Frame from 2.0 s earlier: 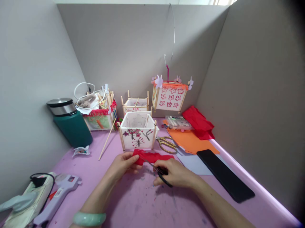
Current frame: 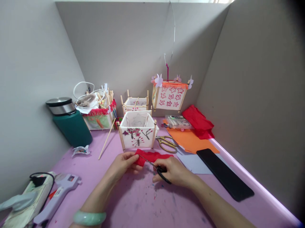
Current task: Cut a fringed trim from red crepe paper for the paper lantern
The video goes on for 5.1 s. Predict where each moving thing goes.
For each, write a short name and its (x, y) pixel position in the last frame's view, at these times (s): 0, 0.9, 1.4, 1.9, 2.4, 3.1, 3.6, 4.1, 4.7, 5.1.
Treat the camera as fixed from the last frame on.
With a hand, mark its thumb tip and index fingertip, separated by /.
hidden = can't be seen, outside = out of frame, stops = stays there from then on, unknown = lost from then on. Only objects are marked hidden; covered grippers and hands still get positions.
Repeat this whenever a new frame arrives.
left hand: (142, 155)/(141, 158) (137, 151)/(137, 153) (139, 154)/(138, 153) (140, 154)/(140, 155) (142, 156)/(140, 157) (140, 154)/(139, 156) (141, 154)/(139, 157) (142, 155)/(141, 158) (141, 155)/(140, 158) (137, 152)/(137, 154)

